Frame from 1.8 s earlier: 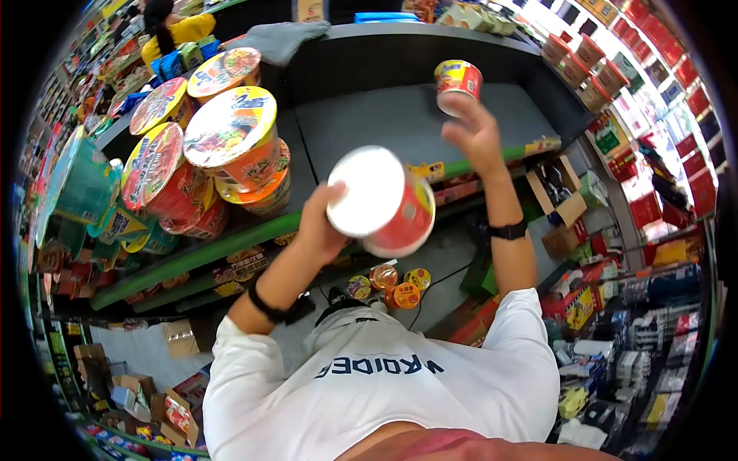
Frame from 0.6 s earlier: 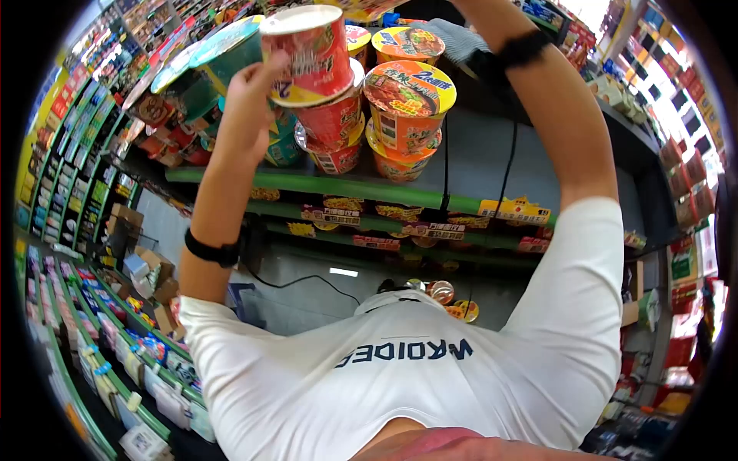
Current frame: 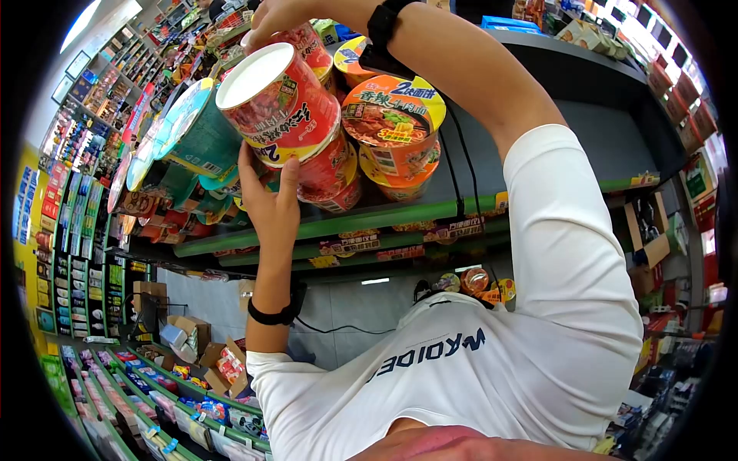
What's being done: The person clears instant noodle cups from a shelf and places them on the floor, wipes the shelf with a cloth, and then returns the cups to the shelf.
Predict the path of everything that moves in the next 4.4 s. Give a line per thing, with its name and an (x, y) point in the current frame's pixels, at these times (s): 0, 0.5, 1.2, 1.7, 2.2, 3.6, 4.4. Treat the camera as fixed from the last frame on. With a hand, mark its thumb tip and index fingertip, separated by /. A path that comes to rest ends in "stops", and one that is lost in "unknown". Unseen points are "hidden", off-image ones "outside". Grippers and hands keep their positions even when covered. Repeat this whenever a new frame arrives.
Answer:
red instant noodle cup: (300, 44) (275, 37) hidden hidden hidden (282, 42) (282, 42)
gray-blue cleaning cloth: (424, 35) (424, 35) (424, 35) (424, 35) (424, 35) (424, 35) (452, 12)
left hand: (292, 156)/(251, 139) (288, 190)/(264, 180) (455, 318)/(456, 315) (495, 326)/(490, 324) (485, 325)/(479, 320) (460, 326)/(452, 320) (389, 321)/(389, 321)
right hand: (255, 46)/(269, 31) (294, 37)/(292, 18) (536, 341)/(542, 336) (477, 381)/(475, 381) (484, 369)/(479, 371) (489, 280)/(491, 264) (484, 10)/(485, 10)

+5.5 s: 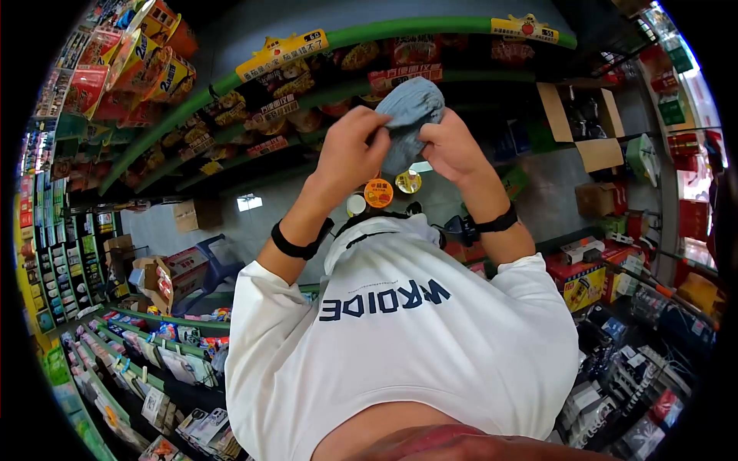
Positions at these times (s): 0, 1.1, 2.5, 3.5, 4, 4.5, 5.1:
gray-blue cleaning cloth: (408, 118) (439, 93) hidden (230, 24) outside outside (301, 10)
left hand: (382, 127)/(387, 112) (398, 147)/(406, 141) (271, 47)/(252, 34) (273, 49)/(265, 44) (272, 50)/(263, 47) (270, 53)/(258, 52) (271, 50)/(262, 46)
right hand: (419, 128)/(401, 104) (482, 74)/(469, 67) unknown

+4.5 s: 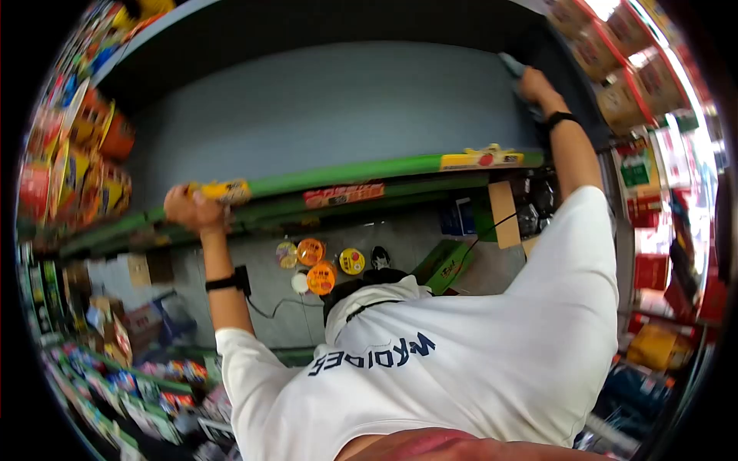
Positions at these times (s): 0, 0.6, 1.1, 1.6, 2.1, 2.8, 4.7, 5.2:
gray-blue cleaning cloth: (521, 83) (228, 131) (170, 166) (201, 168) (499, 96) (266, 83) hidden (335, 136)
left hand: (197, 186)/(186, 181) (196, 186)/(187, 179) (195, 191)/(180, 175) (195, 193)/(164, 183) (195, 188)/(178, 168) (198, 188)/(184, 165) unknown
right hand: (522, 77)/(523, 75) (225, 109)/(214, 88) (178, 163)/(153, 157) (205, 178)/(180, 168) (491, 96)/(486, 74) (246, 101)/(257, 71) unknown

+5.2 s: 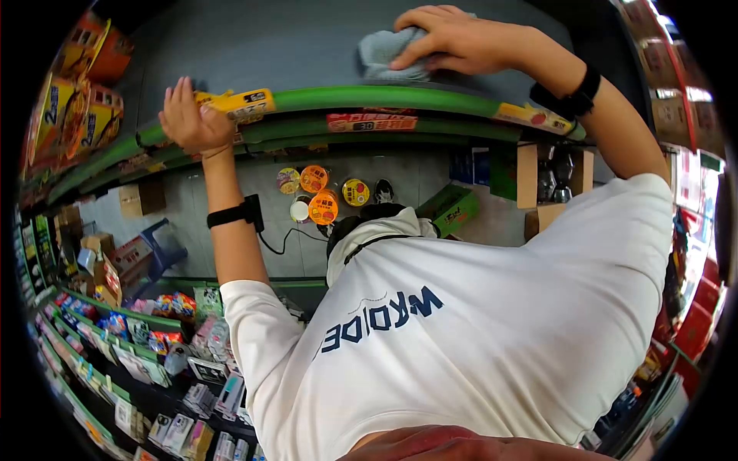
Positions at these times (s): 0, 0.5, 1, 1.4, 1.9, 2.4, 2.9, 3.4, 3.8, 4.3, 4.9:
gray-blue cleaning cloth: (395, 54) (557, 83) (418, 60) (336, 55) (570, 81) outside hidden hidden outside outside outside
right hand: (431, 68)/(404, 65) (578, 98)/(565, 89) (441, 74)/(423, 66) (365, 68)/(346, 58) (572, 85)/(567, 70) (469, 3)/outside unknown

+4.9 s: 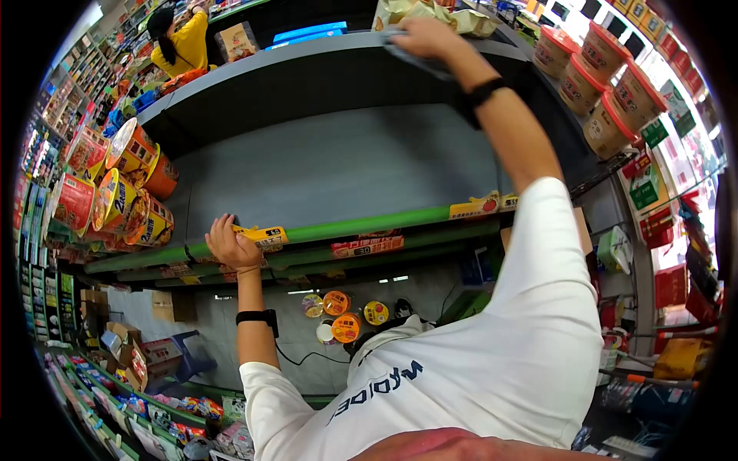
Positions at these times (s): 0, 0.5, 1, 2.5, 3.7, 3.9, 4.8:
gray-blue cleaning cloth: (413, 51) (423, 55) (527, 68) (312, 355) (200, 220) (198, 222) (182, 214)
left hand: (240, 230)/(230, 213) (238, 230)/(231, 213) (234, 230)/(227, 217) (229, 362)/(233, 364) (188, 332)/(189, 329) (195, 339)/(196, 336) (201, 366)/(203, 365)
right hand: (395, 36)/(403, 32) (413, 40)/(417, 37) (510, 43)/(523, 42) (323, 325)/(307, 328) (182, 190)/(186, 178) (182, 201)/(187, 179) (276, 378)/(277, 376)

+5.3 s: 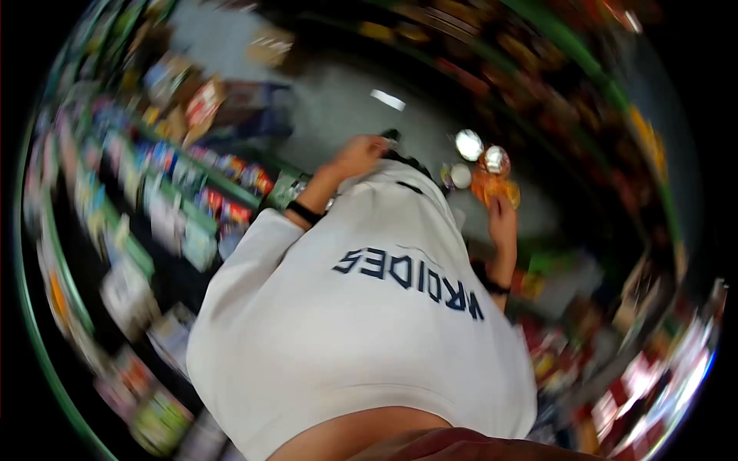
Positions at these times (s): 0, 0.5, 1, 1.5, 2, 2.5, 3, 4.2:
purple and yellow noodle cup: (468, 144) (468, 144) (468, 144) (468, 144) (468, 144) (462, 143) (459, 153) (511, 156)
stack of purple noodle cups, top one upside down: (458, 176) (458, 176) (458, 176) (458, 176) (458, 176) (439, 167) (448, 177) (559, 264)
left hand: (381, 146)/(384, 146) (389, 115)/(395, 108) (460, 137)/(465, 129) (469, 138)/(469, 134) (469, 140)/(466, 130) (465, 138)/(464, 138) (461, 148)/(465, 148) (516, 142)/(515, 142)
right hand: (490, 198)/(488, 197) (436, 238)/(441, 230) (456, 259)/(463, 253) (451, 223)/(445, 228) (451, 190)/(449, 191) (434, 184)/(438, 184) (442, 182)/(446, 182) (536, 275)/(544, 272)

